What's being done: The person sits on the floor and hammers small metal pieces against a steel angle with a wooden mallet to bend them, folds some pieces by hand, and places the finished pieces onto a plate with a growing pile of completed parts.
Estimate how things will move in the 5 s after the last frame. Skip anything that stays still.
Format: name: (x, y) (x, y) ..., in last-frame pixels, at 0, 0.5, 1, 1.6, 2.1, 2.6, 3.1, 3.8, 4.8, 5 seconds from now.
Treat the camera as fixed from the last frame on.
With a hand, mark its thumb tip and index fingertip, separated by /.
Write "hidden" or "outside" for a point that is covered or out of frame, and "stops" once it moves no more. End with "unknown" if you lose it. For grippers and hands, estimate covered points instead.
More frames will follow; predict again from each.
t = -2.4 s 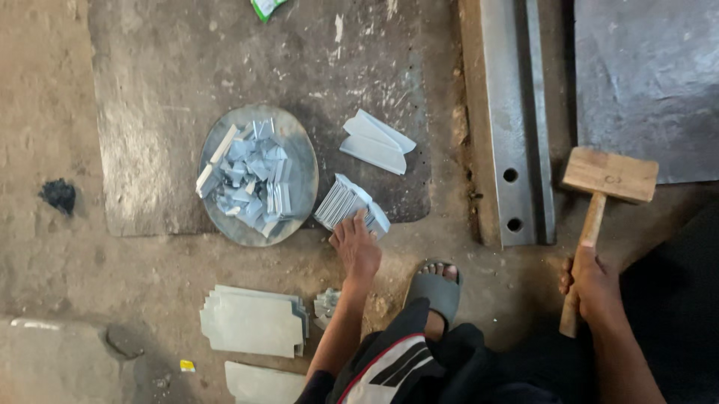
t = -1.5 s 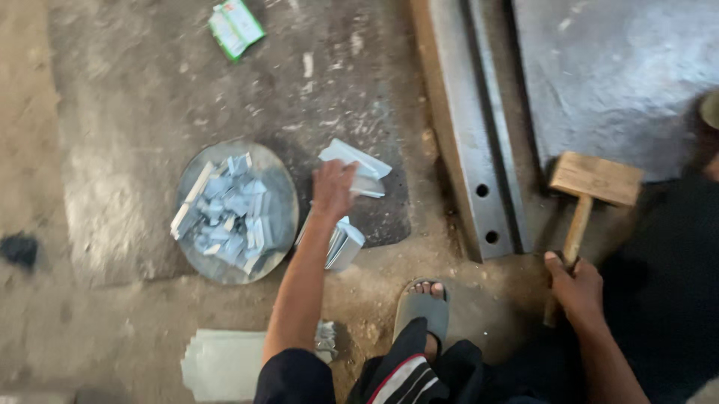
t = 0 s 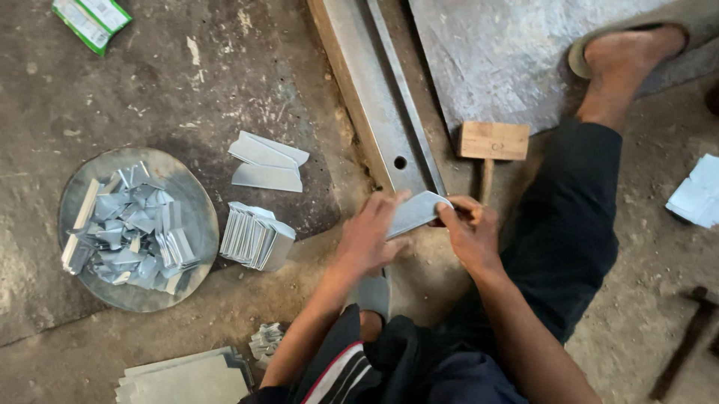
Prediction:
wooden mallet: (492, 153) (492, 153) (495, 151) (459, 160) (455, 161) (437, 161) (431, 157) (417, 153) (454, 144) (454, 144)
grey sheet metal strip: (412, 213) (398, 210) (375, 167) (367, 165) (370, 163) (372, 164) (367, 164) (368, 163) (434, 191) (441, 200)
left hand: (405, 243)/(403, 194) (388, 213)/(396, 202) (368, 165)/(376, 154) (364, 162)/(378, 150) (364, 162)/(376, 150) (367, 162)/(364, 155) (368, 158)/(364, 149) (365, 161)/(361, 153) (417, 222)/(417, 205) (409, 229)/(414, 207)
right hand: (440, 203)/(435, 202) (428, 204)/(426, 199) (471, 220)/(490, 220) (470, 238)/(468, 249) (462, 244)/(460, 260) (455, 238)/(454, 260) (453, 226)/(450, 254) (462, 230)/(471, 239) (443, 176)/(445, 177) (449, 166)/(449, 168)

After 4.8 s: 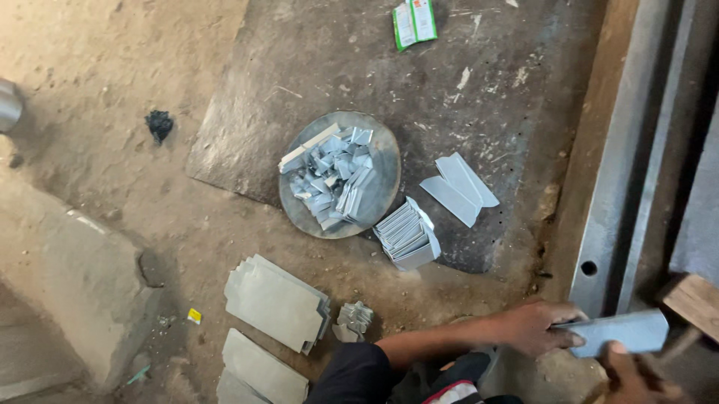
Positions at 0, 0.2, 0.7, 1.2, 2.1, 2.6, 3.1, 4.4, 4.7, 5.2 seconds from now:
wooden mallet: (697, 314) (697, 314) (697, 314) (716, 333) (699, 332) (698, 298) (656, 291) (714, 322) stops
grey sheet metal strip: (616, 334) (618, 348) (602, 331) (566, 265) (573, 265) (572, 262) (572, 262) (578, 301) (583, 321) (568, 321)
left hand: (585, 349)/(591, 333) (572, 349)/(586, 333) (569, 332)/(583, 311) (553, 263)/(571, 250) (560, 261)/(576, 246) (562, 261)/(573, 247) (564, 263)/(564, 253) (574, 300)/(574, 288) (570, 317)/(581, 285) (552, 315)/(550, 296)
right hand: (631, 327)/(630, 329) (645, 323)/(640, 324) (611, 343)/(605, 342) (631, 378)/(641, 383) outside (625, 380)/outside (616, 384)/(592, 401) (647, 363)/(699, 357) (607, 336)/(605, 322) (597, 335)/(598, 324)

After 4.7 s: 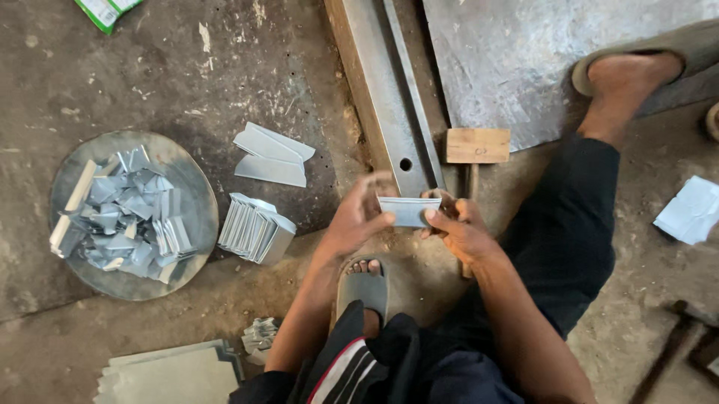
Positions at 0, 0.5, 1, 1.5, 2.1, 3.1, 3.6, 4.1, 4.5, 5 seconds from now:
wooden mallet: (476, 157) (476, 157) (476, 157) (474, 155) (436, 154) (439, 141) (433, 146) (493, 152) (441, 134) (446, 161)
grey sheet metal strip: (408, 212) (402, 217) (403, 206) (382, 162) stops
left hand: (395, 218)/(390, 186) (387, 222)/(380, 206) (404, 225)/(394, 197) (380, 177)/(379, 156) (381, 179)/(380, 158) (379, 177)/(378, 153) stops
right hand: (428, 211)/(424, 200) (423, 214)/(422, 204) (408, 220)/(408, 213) (454, 225)/(467, 219) (448, 228)/(447, 242) (451, 220)/(451, 236) (449, 232)/(451, 246) (458, 233)/(453, 252) (458, 206)/(451, 230) (459, 228)/(453, 257)

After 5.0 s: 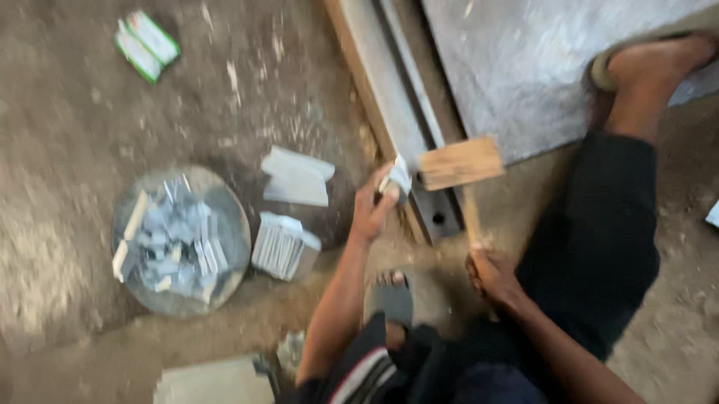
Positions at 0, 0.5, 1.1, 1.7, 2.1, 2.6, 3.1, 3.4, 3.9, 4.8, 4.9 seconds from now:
wooden mallet: (463, 174) (507, 157) (512, 169) (510, 169) (487, 174) (450, 181) (552, 197) (480, 176) (461, 175) (455, 172) (502, 173)
grey sheet metal strip: (395, 180) (398, 197) (425, 227) (395, 168) (396, 169) (396, 169) (398, 172) (396, 171) (394, 171) stops
left hand: (395, 192)/(394, 168) (378, 188)/(400, 184) (433, 244)/(428, 209) (392, 161)/(393, 150) (395, 160)/(394, 150) (394, 160)/(393, 147) (396, 158)/(396, 149) (394, 161)/(395, 151) (392, 165)/(392, 153) stops
right hand: (482, 240)/(478, 268) (481, 227)/(492, 239) (445, 220)/(448, 220) (472, 230)/(489, 229) (479, 246)/(492, 263) (477, 262)/(482, 272) (499, 263)/(489, 263) (481, 255)/(479, 272) (472, 252)/(478, 267) (475, 249)/(474, 271) (481, 252)/(477, 275)

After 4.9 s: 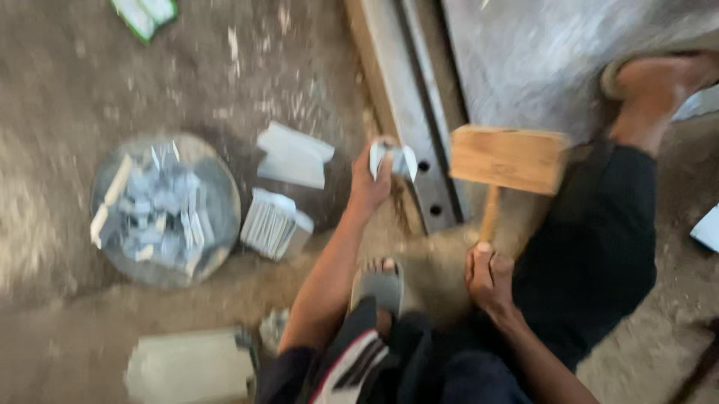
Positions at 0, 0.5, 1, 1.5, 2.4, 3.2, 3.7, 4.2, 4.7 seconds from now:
wooden mallet: (504, 171) (496, 156) (523, 177) (509, 160) (519, 162) (519, 166) stops
grey sheet metal strip: (392, 160) (393, 159) (351, 213) (302, 240) stops
grey sheet metal strip: (291, 172) (291, 172) (291, 172) (291, 172) (299, 171) (292, 156) (367, 198) (421, 220) (439, 223)
left hand: (389, 155)/(391, 144) (389, 155)/(390, 145) (346, 208)/(340, 204) (276, 264)/(312, 256) (294, 182)/(296, 155) (275, 154)/(286, 144) (357, 215)/(355, 189) (418, 245)/(413, 201) (435, 242)/(435, 201)
right hand: (474, 248)/(467, 270) (481, 236)/(470, 259) (512, 226)/(502, 240) (491, 211)/(488, 226) (476, 223)/(476, 235) (478, 232)/(480, 250) (438, 227)/(444, 206) (437, 227)/(446, 207) (454, 228)/(465, 214)

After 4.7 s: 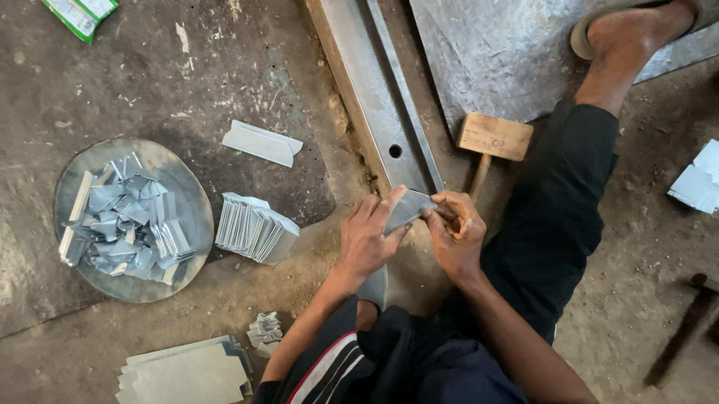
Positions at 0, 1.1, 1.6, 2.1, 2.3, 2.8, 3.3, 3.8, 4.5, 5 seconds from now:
wooden mallet: (492, 147) (489, 145) (490, 138) (470, 160) (471, 191) (469, 137) (424, 143) (406, 190) (503, 135) (503, 135)
grey sheet metal strip: (409, 209) (369, 163) (369, 161) (365, 158) (365, 159) (372, 156) (370, 157) (363, 160) (395, 200) (396, 183)
left hand: (407, 228)/(402, 187) (362, 161)/(371, 149) (361, 159)/(370, 144) (357, 157)/(370, 144) (359, 156)/(372, 141) (365, 156)/(360, 145) (366, 155)/(361, 146) (361, 155)/(358, 143) (390, 196)/(390, 184) (381, 169)/(380, 139)
right hand: (426, 212)/(436, 197) (458, 193)/(474, 187) (465, 190)/(466, 199) (462, 248)/(456, 255) (452, 245)/(449, 250) (459, 223)/(456, 241) (448, 221)/(447, 233) (453, 243)/(459, 245) (405, 206)/(409, 203) (415, 200)/(414, 195)

